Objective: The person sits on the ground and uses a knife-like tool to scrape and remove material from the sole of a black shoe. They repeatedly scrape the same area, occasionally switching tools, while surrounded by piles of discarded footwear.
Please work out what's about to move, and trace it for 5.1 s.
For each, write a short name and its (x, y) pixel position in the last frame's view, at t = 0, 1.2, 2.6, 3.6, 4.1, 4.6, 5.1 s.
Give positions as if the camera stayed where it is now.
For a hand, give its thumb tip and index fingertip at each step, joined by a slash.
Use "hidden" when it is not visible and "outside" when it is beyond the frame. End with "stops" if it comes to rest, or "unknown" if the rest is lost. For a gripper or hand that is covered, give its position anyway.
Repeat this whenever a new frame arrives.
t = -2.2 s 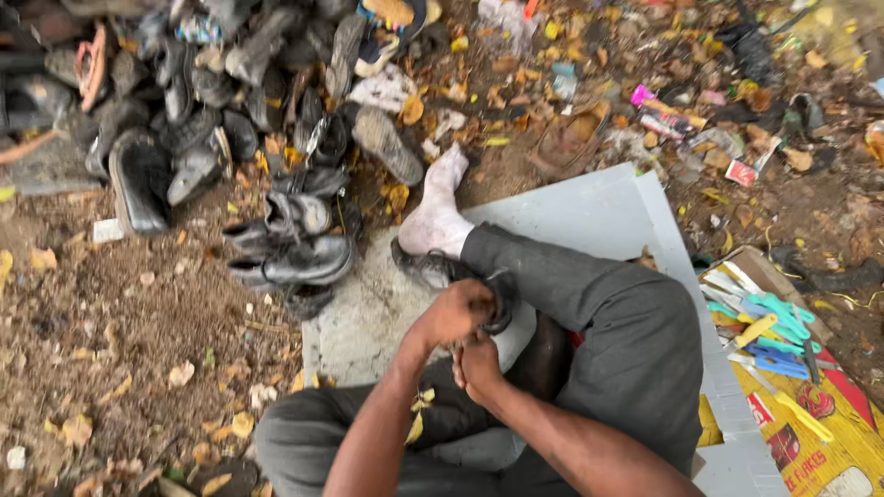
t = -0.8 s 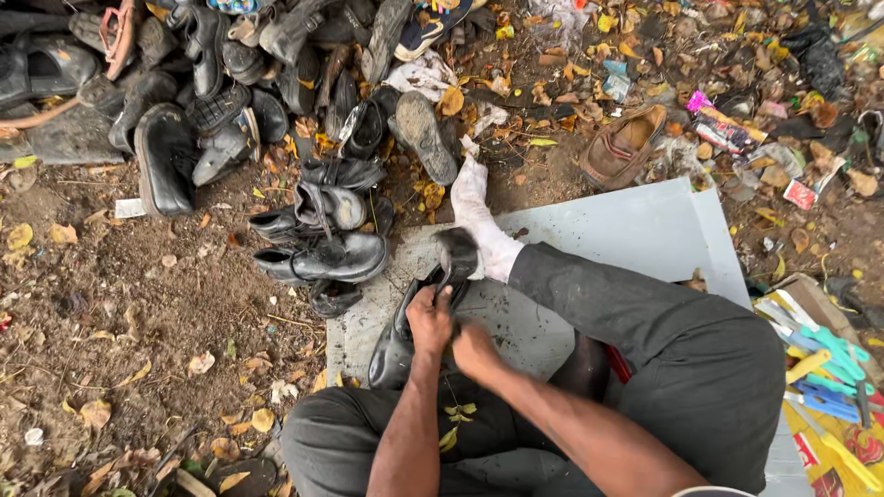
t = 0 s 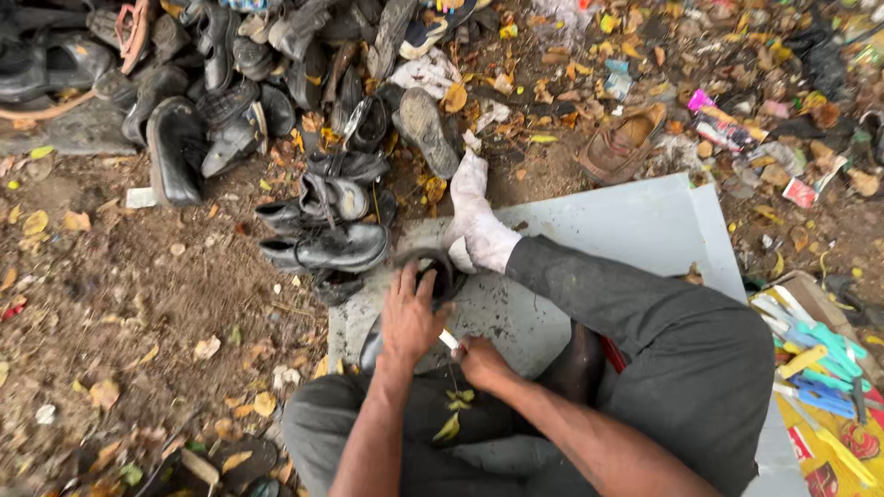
red-handled knife: (449, 341) (459, 359) (492, 361) (479, 280) (479, 311) (479, 343) (457, 349)
black leather shoe: (414, 293) (430, 302) (460, 273) (435, 280) (426, 276) (437, 281) (439, 279)
left hand: (448, 307)/(429, 274) (425, 280)/(422, 278) (465, 289)/(453, 304) (430, 296)/(434, 318) (426, 298)/(423, 307) (438, 290)/(446, 299) (444, 295)/(449, 304)
right hand: (454, 346)/(458, 349) (457, 361)/(459, 365) (493, 369)/(497, 372) (465, 310)/(488, 309) (461, 245)/(468, 247) (485, 360)/(475, 363) (462, 360)/(457, 364)

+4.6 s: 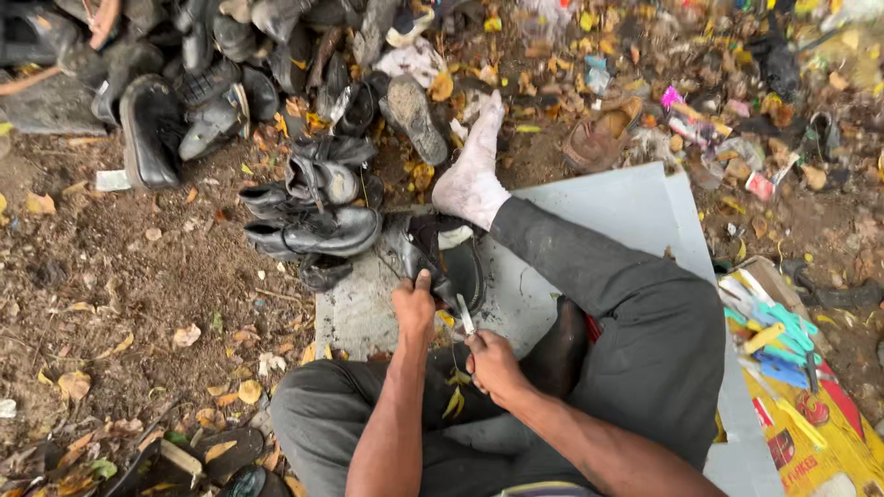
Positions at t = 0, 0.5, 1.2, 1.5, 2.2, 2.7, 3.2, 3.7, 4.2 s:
red-handled knife: (467, 320) (445, 328) (445, 312) (449, 327) (438, 256) (440, 272) (443, 305) (460, 311) (479, 318)
black leather shoe: (424, 262) (426, 260) (408, 264) (406, 268) (404, 284) (403, 296) (396, 300) (354, 302) hidden
left hand: (425, 271)/(433, 280) (431, 275)/(436, 284) (386, 271)/(373, 253) (423, 232)/(412, 212) (407, 233)/(400, 238) (399, 244)/(395, 253) (378, 250)/(374, 263) (300, 274)/(310, 282) (129, 449)/(137, 439)
right hand: (474, 336)/(464, 341) (450, 338)/(445, 343) (453, 335)/(449, 339) (463, 322)/(458, 319) (448, 268)/(438, 241) (459, 296)/(450, 271) (470, 330)/(452, 305) (476, 361)/(462, 350) (498, 322)/(477, 308)

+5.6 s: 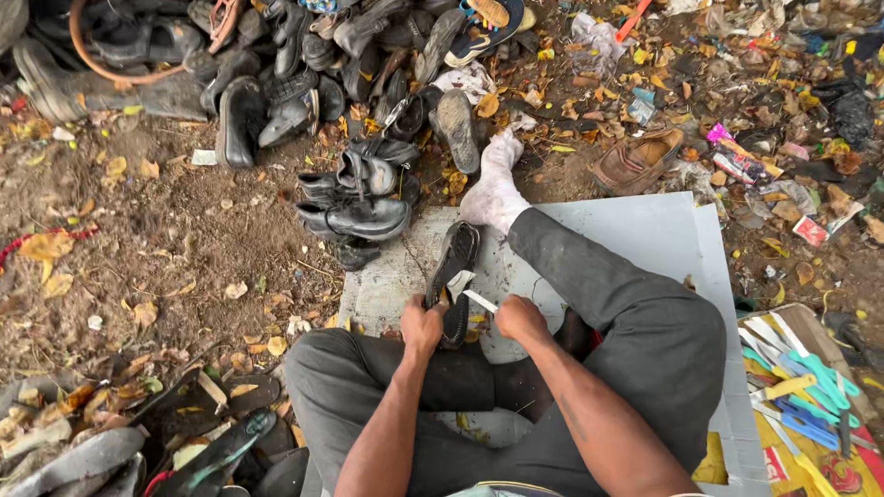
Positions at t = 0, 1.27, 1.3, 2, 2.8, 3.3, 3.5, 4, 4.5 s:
red-handled knife: (483, 302) (494, 275) (494, 274) (478, 261) (486, 255) (486, 266) (471, 289) (460, 286) (451, 283)
stitched black sole with white patch: (453, 280) (431, 251) (431, 256) hidden hidden hidden hidden hidden hidden
black lace-up shoe: (356, 218) (356, 218) (356, 218) (356, 218) (434, 270) (449, 263) (448, 256) stops
left hand: (442, 308)/(431, 309) (411, 307)/(403, 294) (412, 305)/(402, 292) (238, 211)/(238, 223) (414, 291)/(412, 286) (422, 296)/(422, 291) (432, 287)/(431, 285) stops
right hand: (499, 319)/(507, 319) (503, 293)/(502, 286) (502, 293)/(502, 285) (485, 282)/(484, 276) (493, 281)/(491, 273) (497, 292)/(496, 286) (488, 309)/(490, 305) (460, 291)/(462, 286) (468, 307)/(465, 296)

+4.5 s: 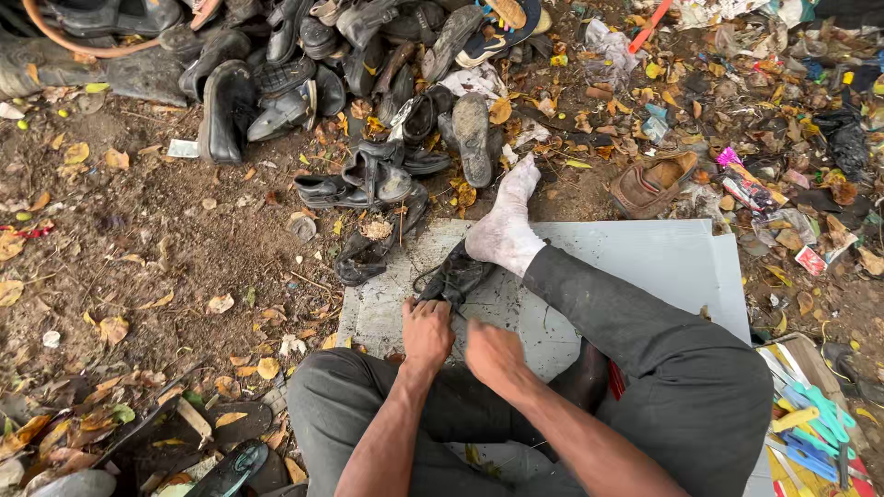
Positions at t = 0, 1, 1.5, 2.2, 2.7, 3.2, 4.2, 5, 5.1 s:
red-handled knife: (461, 316) (455, 311) (475, 341) (506, 387) (507, 369) (495, 369) (479, 321) (471, 352) (470, 356)
black lace-up shoe: (453, 279) (458, 281) (473, 294) (498, 311) (506, 316) (510, 321) (419, 328) (438, 316) (432, 317)
left hand: (446, 319)/(446, 316) (449, 312)/(443, 306) (476, 324)/(467, 319) (513, 333)/(509, 329) (525, 332)/(522, 328) (508, 352)/(529, 334) (476, 301)/(467, 297) (462, 282)/(451, 293) (456, 280)/(450, 285)
right hand: (480, 343)/(476, 331) (463, 324)/(464, 328) (479, 352)/(477, 351) (509, 388)/(507, 386) (495, 375)/(491, 384) (489, 367)/(484, 377) (476, 326)/(480, 333) (470, 351)/(474, 351) (473, 358)/(477, 360)

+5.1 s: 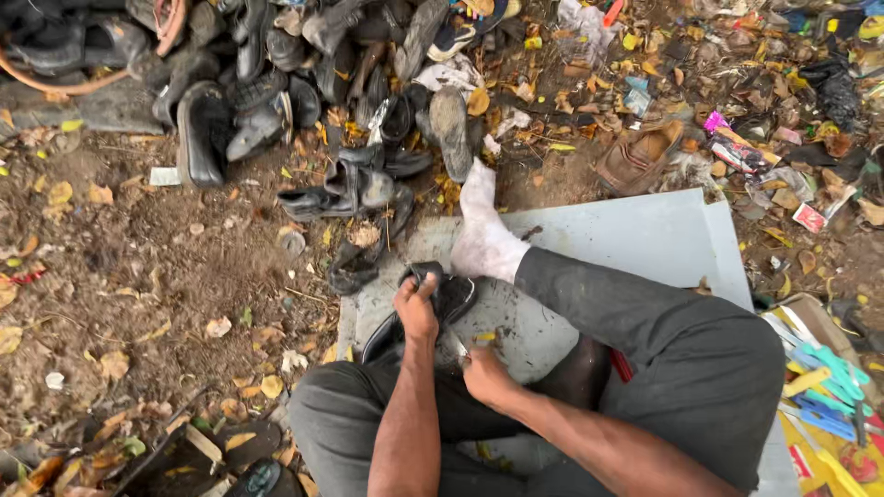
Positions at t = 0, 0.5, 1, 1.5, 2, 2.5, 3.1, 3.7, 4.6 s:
red-handled knife: (459, 347) (459, 330) (476, 319) (468, 314) (461, 376) (472, 376) (481, 372) (491, 369) (480, 331)
black lace-up shoe: (414, 312) (412, 318) (436, 305) (433, 299) (439, 299) (450, 286) (471, 285) (484, 304) (425, 316)
left hand: (434, 273)/(428, 278) (443, 265)/(437, 268) (468, 289)/(456, 268) (453, 275)/(443, 275) (443, 264)/(441, 271) (481, 333)/(445, 315) (503, 324)/(490, 340) (486, 320)/(487, 337) (446, 273)/(427, 269)
right hand: (461, 349)/(466, 350) (467, 339)/(470, 339) (476, 318)/(476, 317) (469, 316)/(476, 328) (467, 372)/(473, 377) (475, 381)/(478, 387) (504, 380)/(506, 393) (486, 376)/(481, 381) (499, 353)/(488, 328)

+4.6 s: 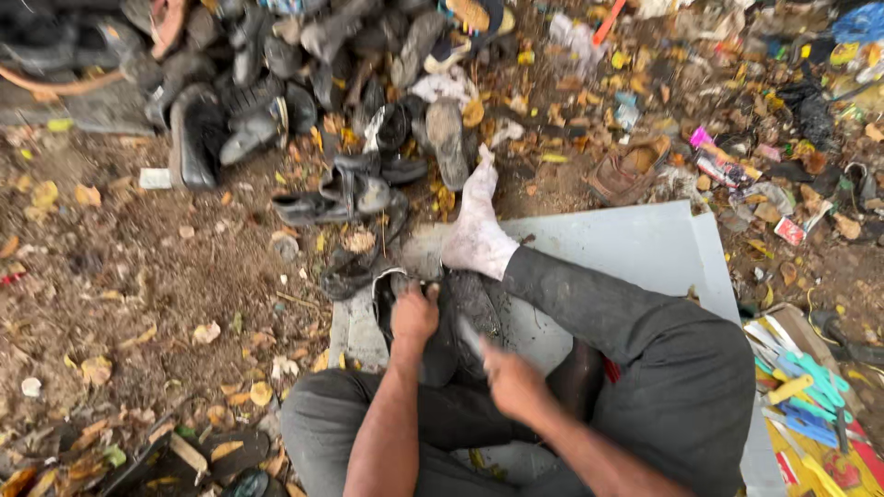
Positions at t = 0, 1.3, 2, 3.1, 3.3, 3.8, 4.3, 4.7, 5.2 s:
red-handled knife: (472, 340) (463, 341) (475, 380) (521, 316) (521, 309) (490, 312) (481, 314) (497, 307) (508, 308)
dirty black sole: (477, 315) (477, 315) (477, 315) (466, 321) (433, 351) hidden hidden hidden hidden
worn black shoe with tan patch: (360, 251) (360, 251) (360, 251) (360, 251) (360, 251) (360, 251) (352, 246) (387, 275) (395, 274)
left hand: (439, 281)/(419, 277) (419, 287)/(413, 297) (378, 285)/(373, 286) (451, 328)/(472, 325) (305, 369)/(336, 347) (164, 315)/(127, 291) (328, 308)/(318, 294) (395, 324)/(390, 314) (361, 305)/(341, 303)
right hand: (491, 361)/(481, 336) (484, 361)/(467, 337) (493, 387)/(480, 368) (513, 343)/(521, 328) (516, 336)/(520, 322) (477, 325)/(482, 308) (478, 319)/(482, 305) (498, 335)/(503, 321) (506, 339)/(509, 322)

